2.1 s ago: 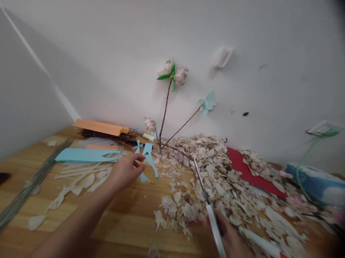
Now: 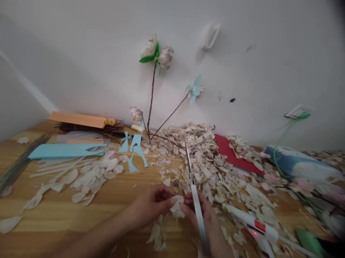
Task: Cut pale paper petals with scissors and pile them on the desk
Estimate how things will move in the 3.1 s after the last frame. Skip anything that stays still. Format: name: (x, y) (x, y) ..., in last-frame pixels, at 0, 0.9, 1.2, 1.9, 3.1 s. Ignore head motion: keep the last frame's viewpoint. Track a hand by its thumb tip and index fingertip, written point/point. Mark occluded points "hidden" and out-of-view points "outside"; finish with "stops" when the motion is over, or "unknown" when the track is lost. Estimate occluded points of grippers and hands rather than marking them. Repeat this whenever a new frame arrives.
left hand: (180, 202)/(175, 200) (182, 204)/(174, 201) (180, 207)/(173, 201) (177, 206)/(177, 201) (171, 212)/(173, 202)

